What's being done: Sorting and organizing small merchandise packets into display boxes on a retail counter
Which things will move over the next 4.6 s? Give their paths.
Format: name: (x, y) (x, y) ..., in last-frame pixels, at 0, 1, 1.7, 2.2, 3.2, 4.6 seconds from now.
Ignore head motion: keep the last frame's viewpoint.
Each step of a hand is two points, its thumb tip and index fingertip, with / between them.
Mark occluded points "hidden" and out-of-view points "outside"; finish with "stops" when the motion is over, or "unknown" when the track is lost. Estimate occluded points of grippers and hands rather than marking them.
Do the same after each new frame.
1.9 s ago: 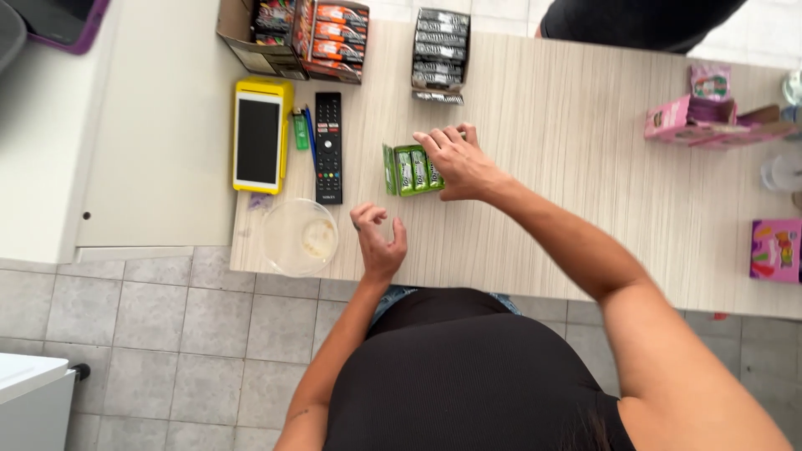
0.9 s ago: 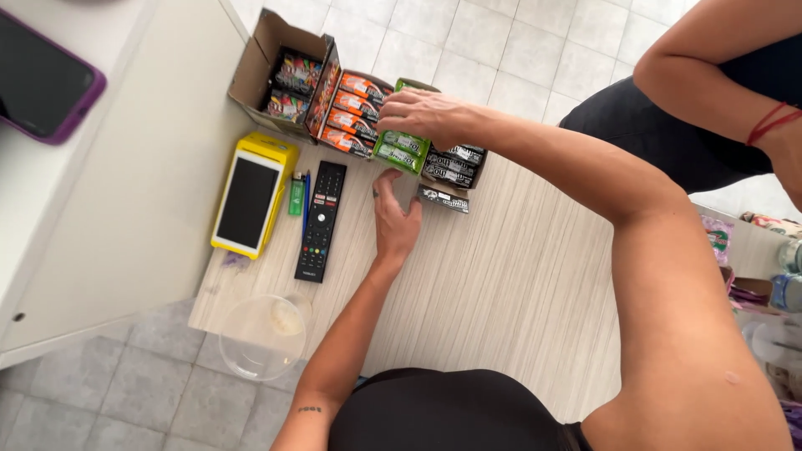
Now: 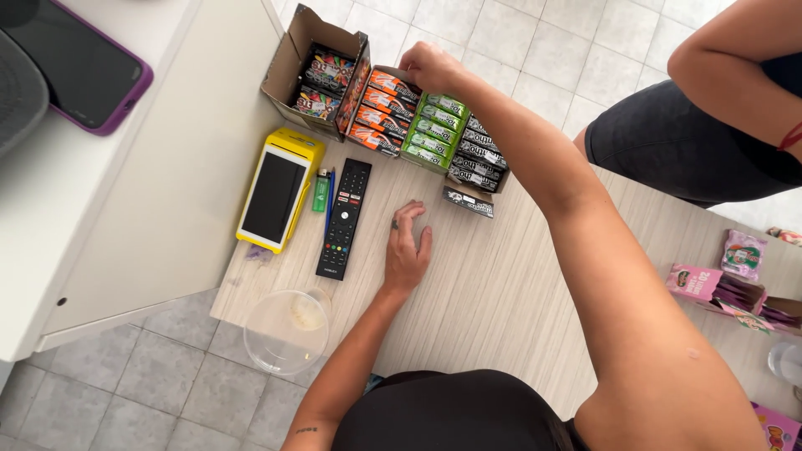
orange and black gum display box: (383, 113) (489, 303) (434, 290) (436, 281) (437, 295) (437, 295)
left hand: (424, 227)/(423, 210) (472, 339)/(449, 288) (421, 318)/(423, 294) (415, 280)/(423, 264) (420, 314)/(430, 286) (468, 325)/(478, 312)
right hand: (405, 72)/(402, 81) (521, 343)/(538, 300) (436, 336)/(450, 317) (463, 336)/(473, 307) (520, 292)/(530, 286) (505, 320)/(511, 311)

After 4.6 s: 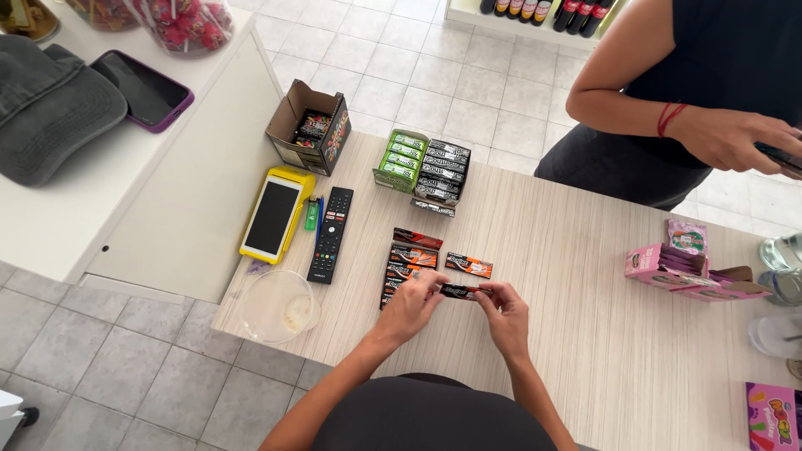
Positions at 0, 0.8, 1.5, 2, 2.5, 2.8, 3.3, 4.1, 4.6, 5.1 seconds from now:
orange and black gum packet: (459, 292) (457, 284) (456, 273) stops
orange and black gum packet: hidden hidden hidden (414, 292) (463, 293) (458, 294) stops
left hand: (440, 296)/(447, 283) (394, 308)/(398, 290) (394, 308)/(398, 290) (404, 298)/(406, 292) (412, 279)/(421, 267) (399, 262)/(410, 253) (398, 258)/(409, 252) (401, 274)/(403, 257) (395, 265)/(406, 253) (403, 278)/(403, 269)
right hand: (474, 293)/(478, 284) (462, 291)/(470, 274) (456, 280)/(460, 262) (455, 283)/(461, 262) (470, 297)/(475, 289) (466, 298)/(473, 292) (461, 297)/(468, 291) (476, 262)/(480, 251) (470, 264)/(474, 251) (485, 270)/(488, 256)

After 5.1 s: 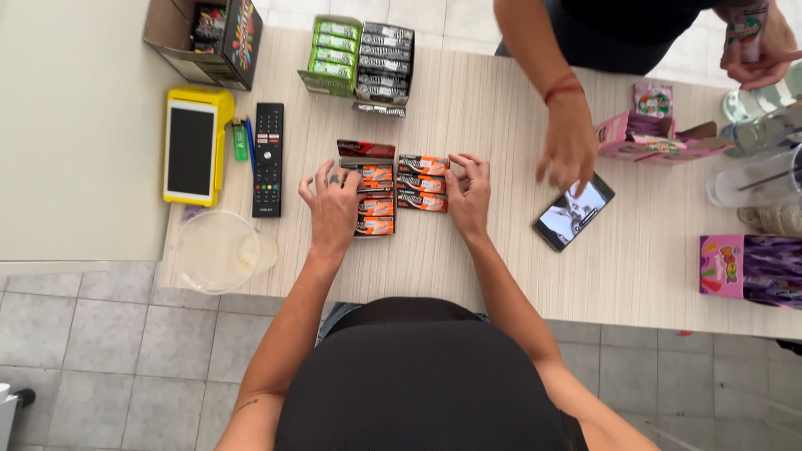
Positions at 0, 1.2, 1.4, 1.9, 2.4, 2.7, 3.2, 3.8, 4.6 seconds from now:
orange and black gum packet: hidden (378, 208) (414, 211) (441, 199) (432, 201) (433, 201) (433, 201) (433, 201) hidden
orange and black gum packet: hidden hidden hidden hidden (373, 226) (377, 225) (378, 226) (416, 220) (442, 201)
left hand: (361, 197)/(359, 187) (364, 218)/(365, 209) (401, 221)/(399, 214) (374, 236)/(383, 203) (365, 237)/(371, 221) (368, 235)/(375, 219) (368, 235)/(375, 218) (414, 227)/(416, 222) (368, 184)/(371, 168)
right hand: (448, 172)/(449, 156) (445, 192)/(448, 183) (416, 225)/(423, 196) (448, 207)/(443, 199) (442, 204)/(446, 192) (435, 210)/(440, 194) (436, 209)/(437, 195) (420, 229)/(420, 214) (441, 168)/(443, 163)

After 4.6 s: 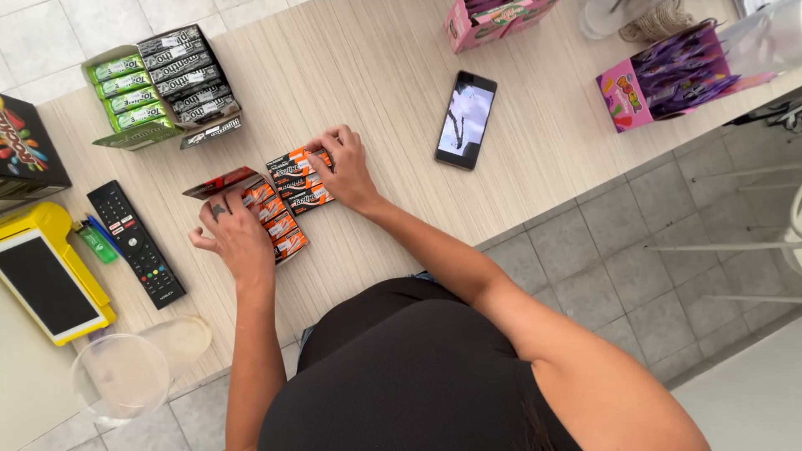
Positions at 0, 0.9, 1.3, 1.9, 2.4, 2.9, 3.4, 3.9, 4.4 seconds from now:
orange and black gum packet: (244, 198) (308, 181) stops
orange and black gum packet: hidden hidden hidden (260, 214) (302, 182) (303, 168) stops
orange and black gum packet: hidden hidden hidden hidden hidden (273, 238) (308, 218) (306, 172) (305, 171)
left hand: (251, 211)/(241, 196) (264, 207)/(252, 192) (256, 217)/(253, 201) (260, 222)/(254, 208) (283, 235)/(262, 209) (274, 252)/(265, 236) (301, 226)/(301, 219) (280, 264)/(268, 236) (283, 268)/(272, 243)
right hand: (309, 157)/(308, 151) (322, 178)/(315, 177) (318, 190)/(318, 178) (311, 195)/(307, 183) (317, 175)/(312, 161) (324, 162)/(323, 146) (311, 220)/(303, 213) (329, 174)/(326, 168) (325, 186)/(326, 179)

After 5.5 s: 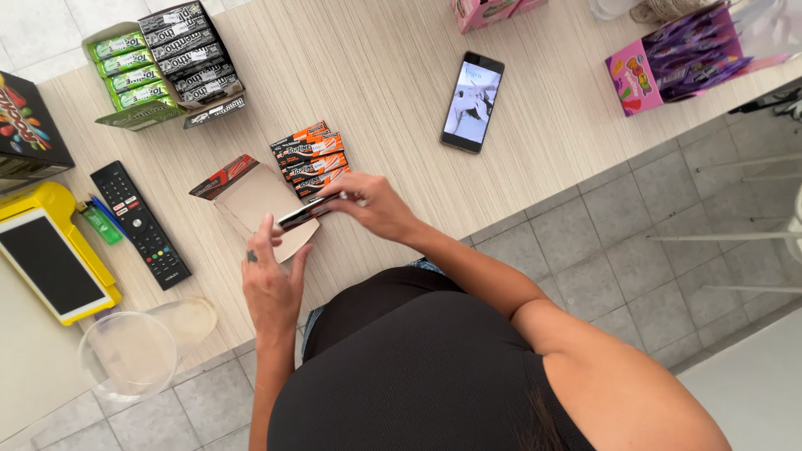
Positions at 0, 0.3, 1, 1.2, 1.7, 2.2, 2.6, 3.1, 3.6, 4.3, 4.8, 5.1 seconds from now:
orange and black gum display box: (263, 208) (266, 210) (253, 198) (243, 200) (252, 196) stops
orange and black gum packet: (325, 188) (325, 188) (325, 188) (325, 188) (325, 188) (327, 203) (326, 203) (292, 201) (259, 214) stops
left hand: (309, 245)/(270, 217) (289, 256)/(288, 254) (269, 246)/(272, 250) (270, 249)/(268, 250) (272, 245)/(276, 239) stops
right hand: (324, 205)/(316, 197) (350, 203)/(350, 190) (270, 205)/(253, 200) (275, 209)/(262, 210) (297, 201)/(292, 209) (352, 202)/(347, 185) (347, 207)/(342, 189) (311, 198)/(310, 189) (272, 201)/(269, 199) (267, 204)/(266, 201) (323, 163)/(314, 143) (309, 167)/(303, 146)

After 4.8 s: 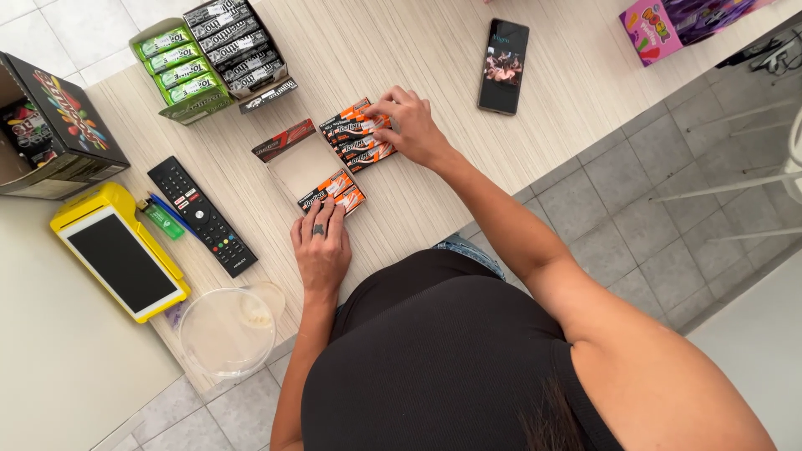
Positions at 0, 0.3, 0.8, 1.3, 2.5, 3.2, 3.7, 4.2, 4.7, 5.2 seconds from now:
orange and black gum packet: (366, 138) (366, 138) (366, 138) (366, 138) hidden hidden hidden (353, 134) (333, 141) (326, 189)
orange and black gum packet: (347, 118) (347, 118) (347, 118) (347, 118) (323, 127) (291, 156) (297, 162) stops
orange and black gum packet: (356, 129) (351, 132) (309, 179) (308, 182) (313, 176) stops
left hand: (339, 220)/(341, 208) (339, 220)/(341, 208) (338, 219)/(341, 207) (339, 218)/(341, 205) (355, 208)/(332, 178) (356, 205)/(333, 181) (356, 206)/(334, 183) (358, 208)/(338, 183) (355, 211)/(325, 189) (355, 212)/(338, 215)
right hand: (374, 136)/(365, 117) (363, 140)/(358, 119) (325, 174)/(311, 165) (320, 181)/(314, 172) (340, 120)/(340, 111) (304, 145)/(307, 149) (315, 145)/(310, 151) (367, 118)/(356, 105) (353, 128)/(351, 132) (344, 190)/(342, 193)

